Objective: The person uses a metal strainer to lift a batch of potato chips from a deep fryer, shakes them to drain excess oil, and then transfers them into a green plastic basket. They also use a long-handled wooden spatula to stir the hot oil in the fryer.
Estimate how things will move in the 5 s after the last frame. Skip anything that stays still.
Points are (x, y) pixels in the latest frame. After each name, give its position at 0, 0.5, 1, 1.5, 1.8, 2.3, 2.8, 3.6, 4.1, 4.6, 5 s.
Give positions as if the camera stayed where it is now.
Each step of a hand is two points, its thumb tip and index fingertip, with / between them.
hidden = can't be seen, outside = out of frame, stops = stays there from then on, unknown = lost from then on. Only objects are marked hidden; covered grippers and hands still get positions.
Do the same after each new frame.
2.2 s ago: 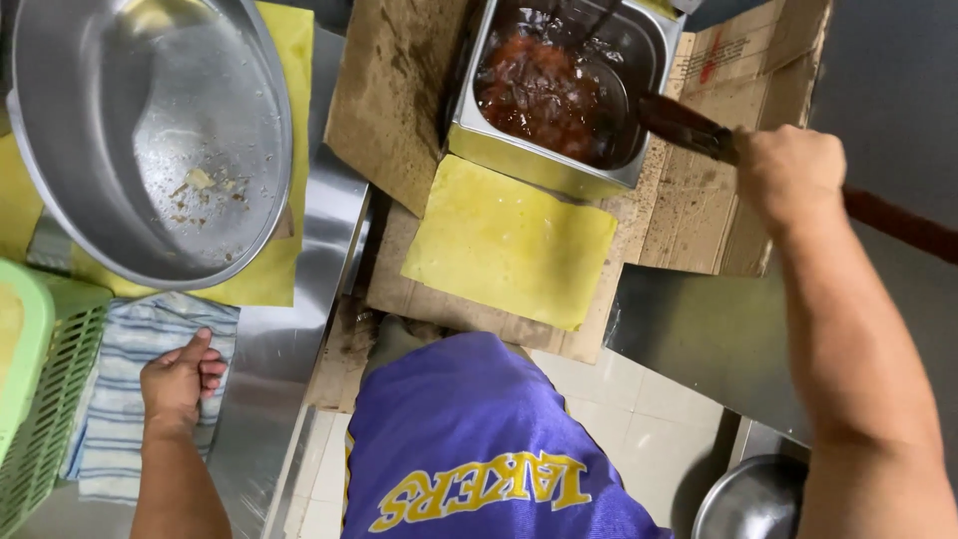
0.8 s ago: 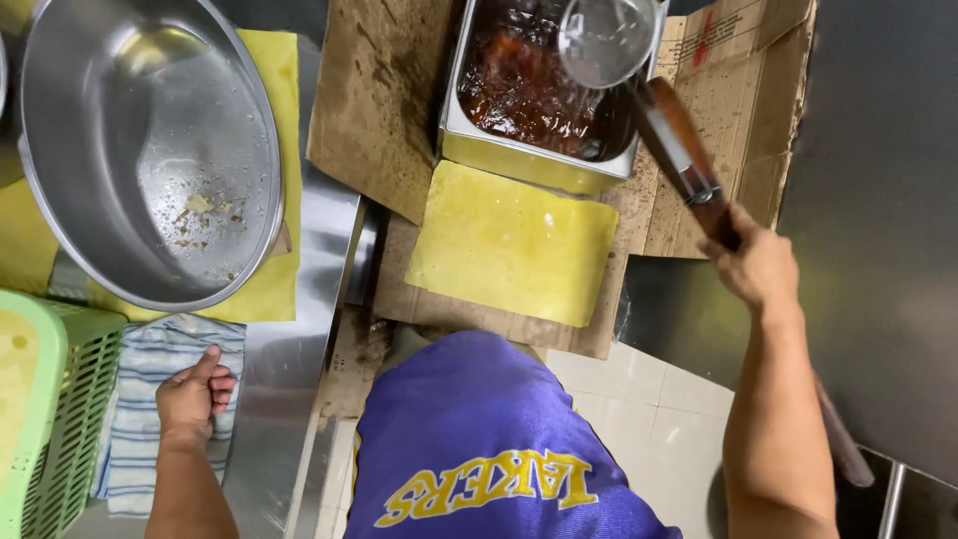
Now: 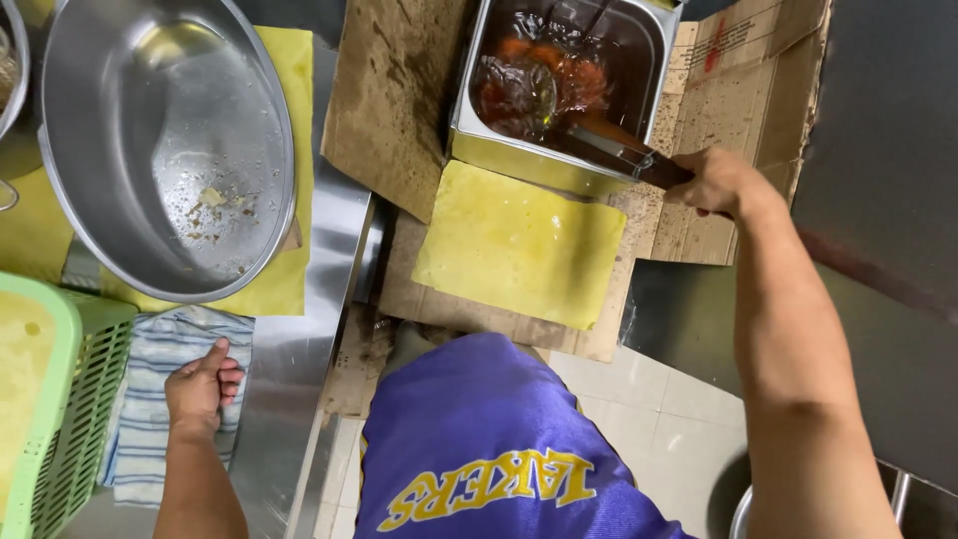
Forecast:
long wooden-handled mesh skimmer: (651, 166) (644, 200) (685, 236) (645, 248) (645, 245) (627, 255) (623, 249) (405, 219) (414, 221) (399, 257) (562, 196)
right hand: (666, 202)/(662, 168) (663, 248)/(654, 221) (676, 278)/(690, 247) (637, 286)/(657, 260) (636, 286)/(658, 256) (623, 293)/(636, 265) (619, 289)/(622, 275) (454, 250)/(429, 210) (450, 267)/(444, 217) (434, 295)/(413, 262) (575, 259)/(578, 202)

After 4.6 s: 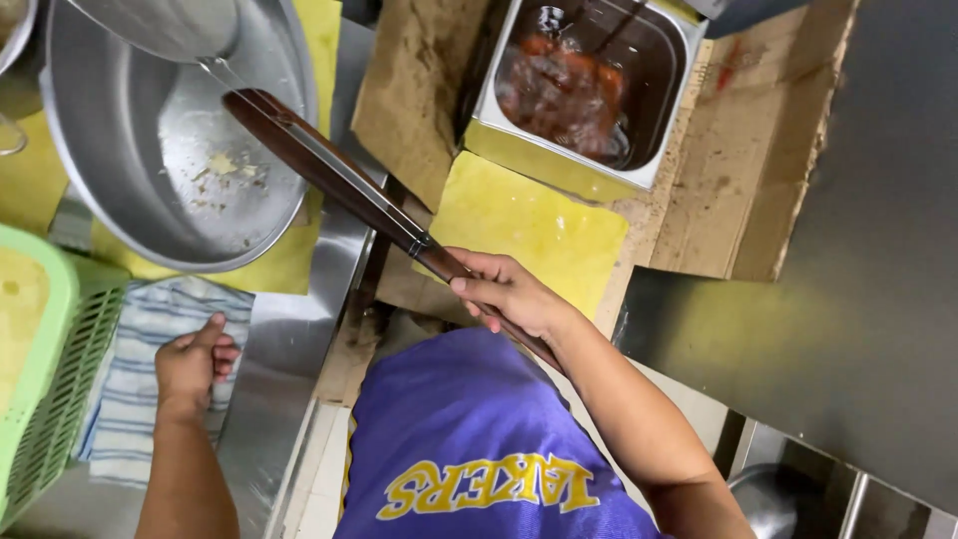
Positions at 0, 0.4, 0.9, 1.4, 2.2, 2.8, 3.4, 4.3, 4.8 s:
long wooden-handled mesh skimmer: (421, 244) (589, 198) (746, 182) (716, 174) (697, 146) (732, 185) (721, 165) (686, 158) (658, 186)
right hand: (455, 286)/(432, 251) (598, 261)/(603, 205) (763, 221)/(769, 185) (740, 208)/(738, 170) (727, 179)/(715, 148) (776, 210)/(751, 178) (744, 198)/(743, 163) (705, 190)/(707, 178) (671, 223)/(672, 202)

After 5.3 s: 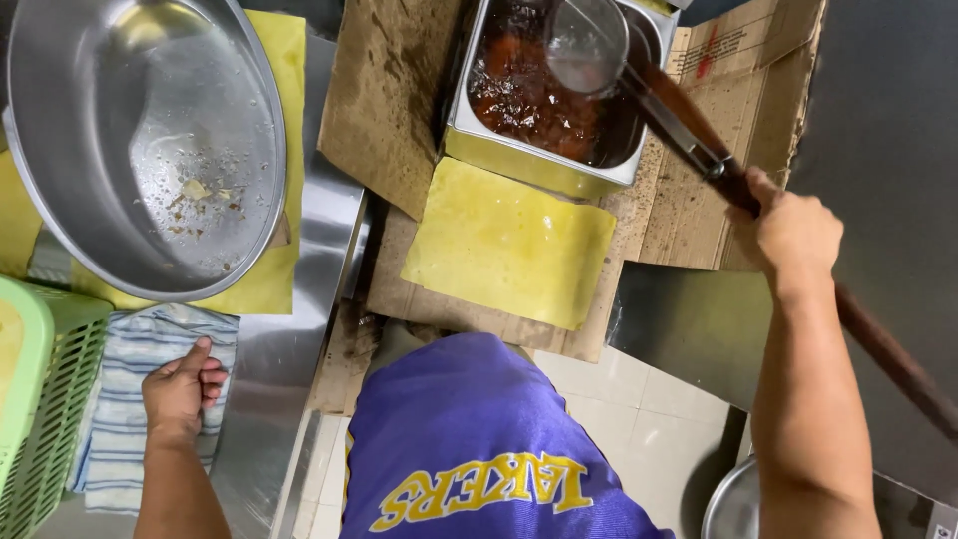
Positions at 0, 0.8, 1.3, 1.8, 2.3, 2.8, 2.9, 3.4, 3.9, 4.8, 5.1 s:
long wooden-handled mesh skimmer: (720, 169) (668, 216) (639, 264) (680, 255) (681, 262) (668, 267) (659, 270) (646, 274) (616, 285) (335, 311) (303, 311)
right hand: (736, 208)/(748, 172) (679, 261)/(687, 225) (632, 306)/(647, 298) (662, 294)/(682, 288) (663, 300)/(682, 297) (651, 305)/(668, 296) (645, 306)/(661, 297) (632, 310)/(645, 301) (610, 314)/(626, 304) (372, 362)/(373, 324) (341, 363)/(331, 312)

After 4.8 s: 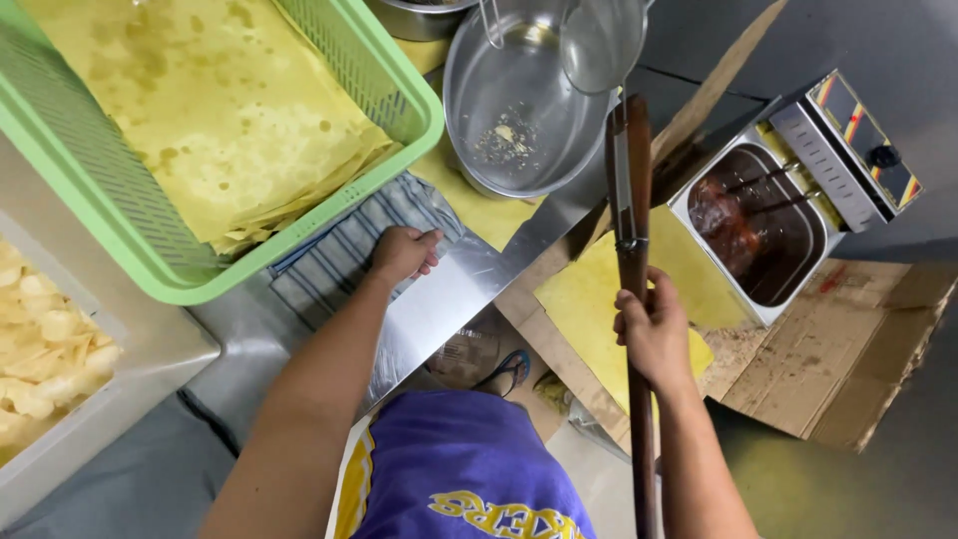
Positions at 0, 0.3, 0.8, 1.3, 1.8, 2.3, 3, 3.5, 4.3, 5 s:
long wooden-handled mesh skimmer: (632, 244) (575, 239) (540, 202) (547, 203) (534, 206) (534, 206) (526, 292) (454, 162) (448, 170) (448, 170)
wire fry basket: (442, 4) (442, 4) (442, 4) (442, 4) (442, 4) (442, 4) hidden hidden outside outside
left hand: (440, 236)/(435, 254) (439, 238)/(435, 255) (440, 235)/(435, 254) (443, 240)/(437, 256) (429, 235)/(427, 249) (435, 310)/(439, 318) (522, 415)/(518, 382) (356, 351)/(355, 314) (245, 306)/(236, 284) (292, 255)/(251, 238)
right hand: (627, 295)/(636, 272) (569, 293)/(587, 253) (524, 260)/(552, 226) (537, 289)/(561, 260) (536, 329)/(537, 309) (550, 530)/(554, 524) (556, 430)/(559, 422) (491, 400)/(498, 386) outside outside

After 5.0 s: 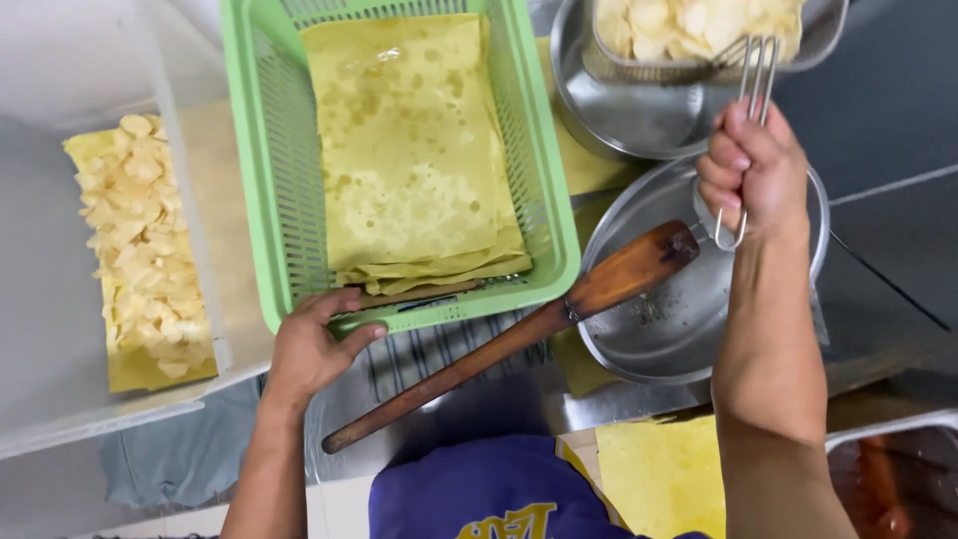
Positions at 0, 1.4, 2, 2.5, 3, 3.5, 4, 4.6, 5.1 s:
wire fry basket: (711, 33) (401, 125) (370, 88) (335, 114) (372, 143) (382, 178) (654, 331) outside outside
batch of potato chips: (696, 25) (447, 135) (406, 161) stops
left hand: (383, 330)/(362, 295) (366, 296)/(371, 309) (365, 296)/(367, 311) (367, 300)/(362, 315) (375, 312)/(374, 304) (375, 316)/(373, 298) (378, 313)/(374, 294) (361, 303)/(358, 290) (356, 303)/(352, 290)
right hand: (730, 108)/(726, 123) (509, 283)/(518, 280) (472, 202)/(468, 181) (505, 218)/(492, 179) (502, 280)/(497, 240) (514, 329)/(531, 303) (624, 374)/(612, 367) outside outside

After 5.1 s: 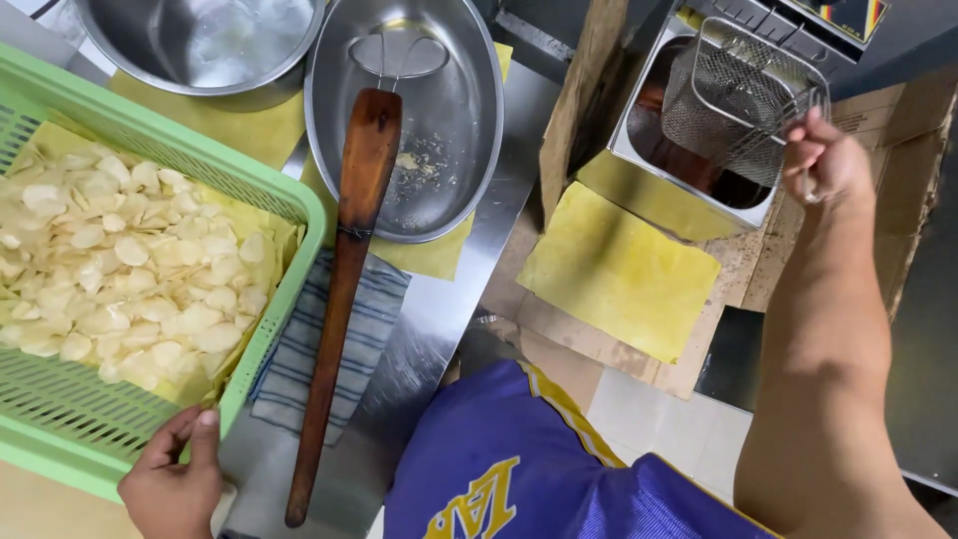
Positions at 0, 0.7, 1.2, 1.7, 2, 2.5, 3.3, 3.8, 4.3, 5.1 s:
long wooden-handled mesh skimmer: (353, 234) (353, 234) (345, 236) (475, 184) (501, 241) (468, 208) (224, 219) (234, 225) (302, 206) (337, 198)
wire fry basket: (741, 102) (624, 198) stops
left hand: (206, 412)/(195, 407) (210, 395)/(200, 392) (202, 399)/(194, 397) (209, 404)/(204, 398) (206, 407)/(209, 404) (207, 406)/(212, 400) (194, 403)/(200, 394) stops
right hand: (808, 113)/(803, 127) (483, 233)/(483, 221) (360, 303)/(366, 296) (507, 243)/(500, 245) (547, 308)/(539, 297) (534, 276)/(511, 218) (315, 236)/(263, 192) (322, 252)/(289, 204) (403, 237)/(362, 190) (441, 232)/(394, 181)

